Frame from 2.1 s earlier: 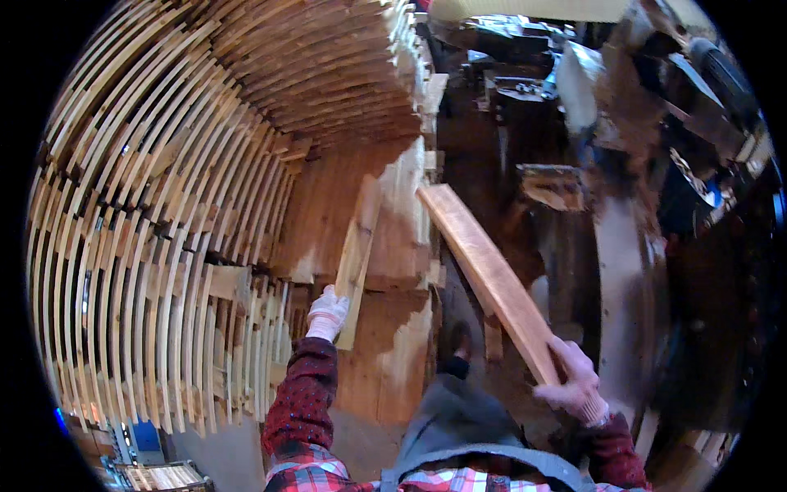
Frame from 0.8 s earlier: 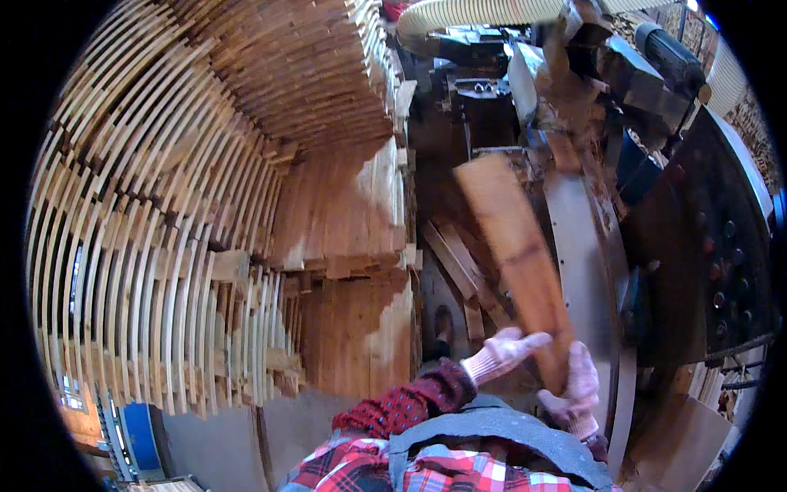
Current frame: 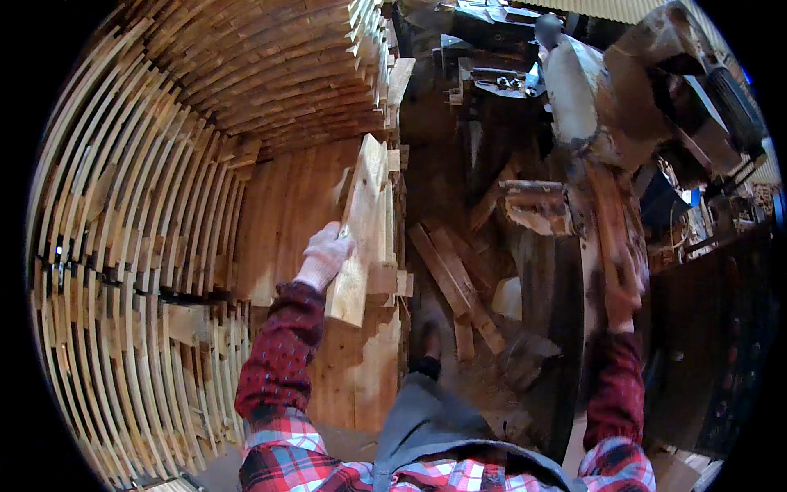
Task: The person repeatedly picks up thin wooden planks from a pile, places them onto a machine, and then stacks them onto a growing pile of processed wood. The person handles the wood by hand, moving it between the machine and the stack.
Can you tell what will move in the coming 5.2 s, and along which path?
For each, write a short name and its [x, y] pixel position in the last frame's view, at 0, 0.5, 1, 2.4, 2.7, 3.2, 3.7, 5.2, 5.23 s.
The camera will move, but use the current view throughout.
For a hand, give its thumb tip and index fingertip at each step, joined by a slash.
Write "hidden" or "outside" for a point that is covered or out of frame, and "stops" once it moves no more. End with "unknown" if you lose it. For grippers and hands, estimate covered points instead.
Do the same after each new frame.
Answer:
thin wooden plank with dark knot: [614, 231] [616, 200] hidden hidden hidden hidden hidden hidden hidden
thin wooden plank: [359, 228] [596, 356] [605, 230] hidden hidden hidden hidden hidden hidden
thin wooden plank: hidden [341, 252] [340, 214] [617, 223] [616, 197] hidden hidden hidden hidden
thin wooden plank with dark knot: hidden [316, 215] [316, 215] [321, 232] [511, 292] [608, 258] [605, 215] hidden hidden
thin wooden plank: hidden hidden hidden hidden [287, 227] [287, 227] [522, 345] hidden hidden
thin wooden plank with dark knot: hidden hidden hidden hidden hidden hidden [294, 242] [519, 386] [548, 398]
left hand: [352, 247]/[343, 232] [523, 382]/[510, 336] [340, 253]/[322, 229] [321, 273]/[320, 274] [505, 381]/[499, 358] [320, 291]/[320, 264] [462, 377]/[474, 312] [495, 401]/[492, 373] [513, 409]/[511, 374]
right hand: [605, 267]/[619, 248] [558, 457]/[589, 435] [609, 306]/[612, 288] [589, 259]/[605, 239] [513, 432]/[549, 391] [598, 360]/[615, 343] [572, 288]/[583, 257] [502, 434]/[539, 396] [525, 439]/[561, 407]

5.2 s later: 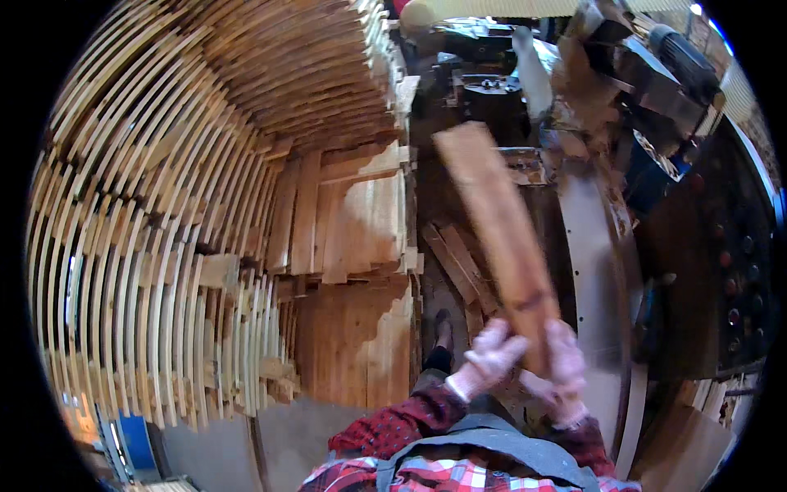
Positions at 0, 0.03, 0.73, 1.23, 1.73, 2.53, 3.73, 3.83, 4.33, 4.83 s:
thin wooden plank with dark knot: [502, 240] [527, 246] [564, 169] hidden hidden hidden hidden hidden hidden hidden
thin wooden plank: [305, 212] [305, 212] [317, 206] [515, 230] [574, 180] hidden hidden hidden hidden hidden
thin wooden plank: [283, 215] [283, 215] [283, 215] [283, 215] [283, 215] [283, 215] [337, 254] [349, 263] [359, 266] [351, 238]
thin wooden plank: [357, 165] [357, 165] [357, 165] [357, 165] [337, 172] [325, 241] [382, 267] [407, 284] [599, 326] [600, 203]
left hand: [500, 333]/[496, 308] [518, 343]/[514, 311] [323, 237]/[307, 237] [537, 354]/[534, 310] [370, 189]/[371, 169] [329, 274]/[312, 258] [370, 340]/[342, 311] [375, 340]/[355, 322] [341, 287]/[373, 281] [371, 305]/[377, 300]
right hand: [510, 371]/[540, 321] [533, 379]/[563, 334] [602, 224]/[602, 210] [534, 382]/[563, 335] [613, 278]/[611, 261] [420, 303]/[420, 269] [446, 337]/[442, 306] [483, 368]/[484, 332] [559, 437]/[589, 418] [597, 284]/[607, 269]

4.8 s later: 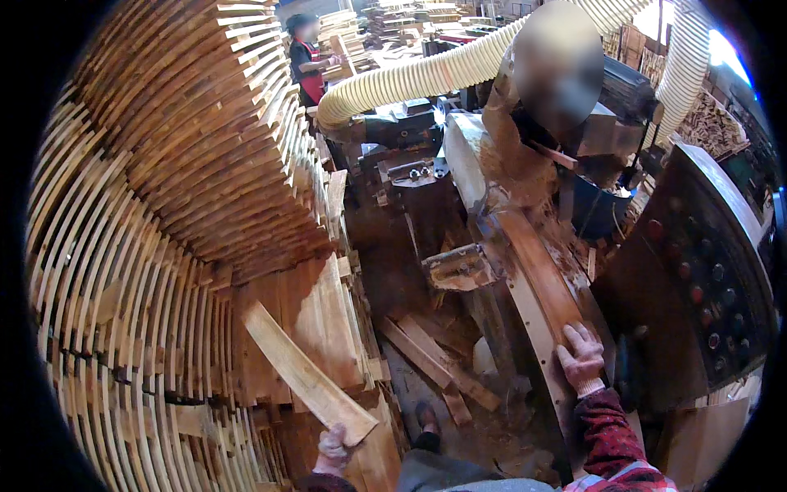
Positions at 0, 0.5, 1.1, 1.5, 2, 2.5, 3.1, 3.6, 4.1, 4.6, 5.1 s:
thin wooden plank: [305, 375] [369, 377] [346, 366] [579, 385] [516, 260] [504, 240] hidden hidden hidden hidden hidden
thin wooden plank: [545, 280] [545, 270] [515, 235] hidden hidden hidden hidden hidden hidden hidden hidden
thin wooden plank: hidden hidden hidden [331, 330] [323, 307] [445, 390] [525, 268] [505, 242] hidden hidden hidden
thin wooden plank: hidden hidden hidden hidden hidden [306, 349] [309, 320] [336, 363] [551, 360] [504, 257] [505, 241]
thin wooden plank: hidden hidden hidden hidden hidden hidden hidden [281, 342] [281, 342] [288, 335] [473, 365]
left hand: [344, 427]/[348, 419] [416, 423]/[419, 414] [410, 409]/[405, 391] [485, 380]/[463, 355] [343, 346]/[323, 333] [486, 431]/[473, 408] [335, 352]/[308, 338] [348, 383]/[342, 375] [400, 367]/[369, 353] [296, 352]/[285, 350] [502, 430]/[492, 406]
right hand: [561, 348]/[567, 330] [542, 315]/[546, 300] [465, 402]/[464, 357] [587, 454]/[591, 436] [547, 300]/[543, 280] [505, 466]/[518, 418] [565, 334]/[561, 320] [498, 350]/[502, 317] [582, 443]/[598, 416] [552, 297]/[548, 282] [536, 466]/[550, 428]

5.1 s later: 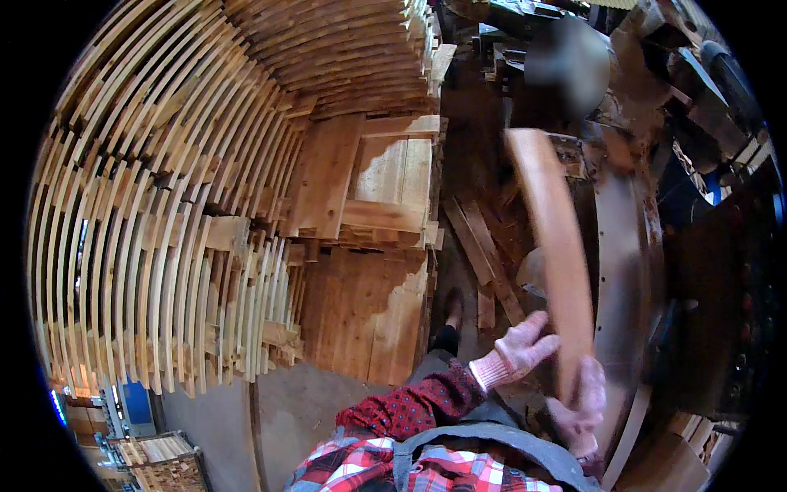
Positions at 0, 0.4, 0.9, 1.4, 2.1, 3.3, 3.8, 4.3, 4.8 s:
thin wooden plank: [557, 246] [632, 251] [619, 180] hidden hidden hidden hidden hidden hidden
thin wooden plank: [338, 176] [350, 176] [387, 191] [616, 291] [627, 201] hidden hidden hidden hidden
thin wooden plank: [381, 216] [381, 216] [381, 216] [381, 216] [394, 258] [619, 176] [610, 148] hidden hidden
thin wooden plank: [315, 176] [315, 176] [315, 176] [315, 176] [315, 176] [342, 172] [488, 206] [628, 239] [606, 161]
thin wooden plank: [396, 127] [396, 127] [396, 127] [396, 127] [396, 127] [396, 127] [396, 127] [396, 127] [368, 144]
left hand: [543, 340]/[544, 311] [341, 228]/[336, 240] [391, 248]/[399, 251] [476, 347]/[486, 313] [389, 262]/[389, 258] [361, 203]/[329, 194] [516, 334]/[528, 297] [426, 192]/[423, 159] [384, 154]/[383, 150]
right hand: [550, 400]/[584, 363] [614, 361]/[638, 339] [571, 242]/[571, 228] [592, 420]/[616, 390] [622, 232]/[631, 218] [630, 209]/[630, 193] [503, 358]/[543, 302] [612, 363]/[637, 341] [633, 215]/[643, 197]

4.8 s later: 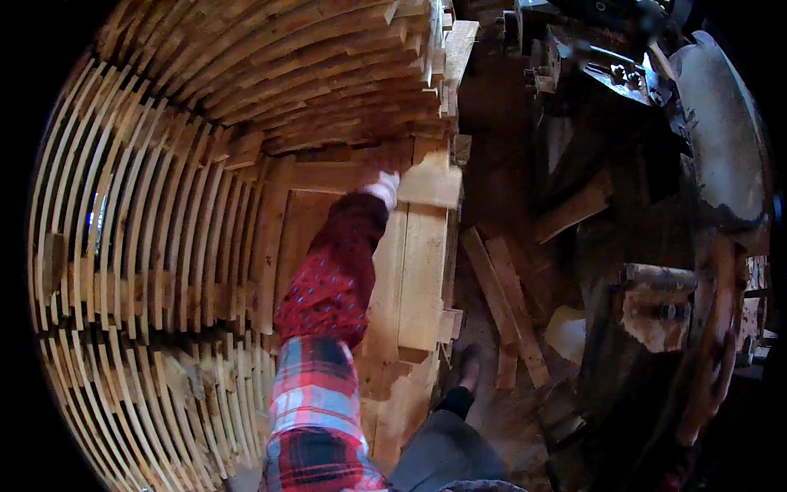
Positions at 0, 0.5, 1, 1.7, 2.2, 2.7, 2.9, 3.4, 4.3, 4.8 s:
thin wooden plank: [369, 182] hidden outside [701, 355] hidden hidden hidden hidden hidden hidden
thin wooden plank: [269, 240] [269, 240] [269, 240] [335, 286] outside [690, 447] [713, 361] [732, 316] hidden hidden
thin wooden plank: hidden hidden hidden hidden [443, 227] [443, 227] [435, 233] [438, 229] [656, 472] [723, 363]
thin wooden plank: hidden hidden hidden hidden hidden [385, 349] [385, 349] [385, 349] [385, 349] [414, 376]
left hand: [396, 188]/[394, 181] outside/[546, 472] [419, 350]/[432, 345] [380, 349]/[392, 353] outside/[509, 483] [465, 294]/[441, 258] [439, 275]/[425, 246] [442, 263]/[428, 239] [478, 314]/[449, 284] [406, 295]/[399, 279]
right hand: [709, 365]/[730, 346] outside/[610, 478] outside [663, 376]/[680, 350] outside outside [692, 426]/[703, 409] [626, 458]/[632, 450] outside [692, 377]/[714, 362]

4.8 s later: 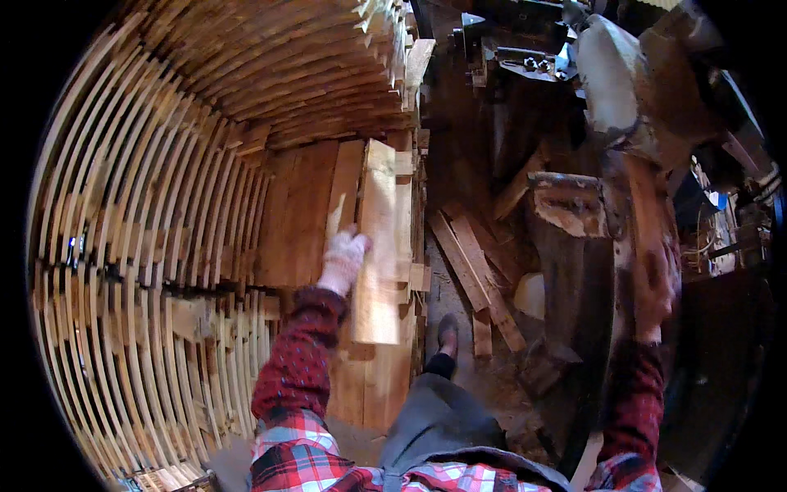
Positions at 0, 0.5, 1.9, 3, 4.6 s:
thin wooden plank: [649, 240] [640, 186] hidden hidden hidden
thin wooden plank: [376, 240] [616, 367] hidden hidden hidden
thin wooden plank: [343, 203] [343, 203] [627, 349] hidden hidden
thin wooden plank: [316, 212] [316, 212] [316, 212] [626, 353] hidden
thin wooden plank: hidden [353, 300] [353, 300] [353, 300] [532, 395]
left hand: [370, 248]/[363, 238] [529, 369]/[513, 317] [376, 253]/[349, 236] [425, 323]/[433, 289] [573, 407]/[583, 367]
right hand: [633, 272]/[649, 253] [564, 472]/[600, 452] [604, 428]/[625, 410] [580, 466]/[607, 444] [568, 480]/[590, 465]

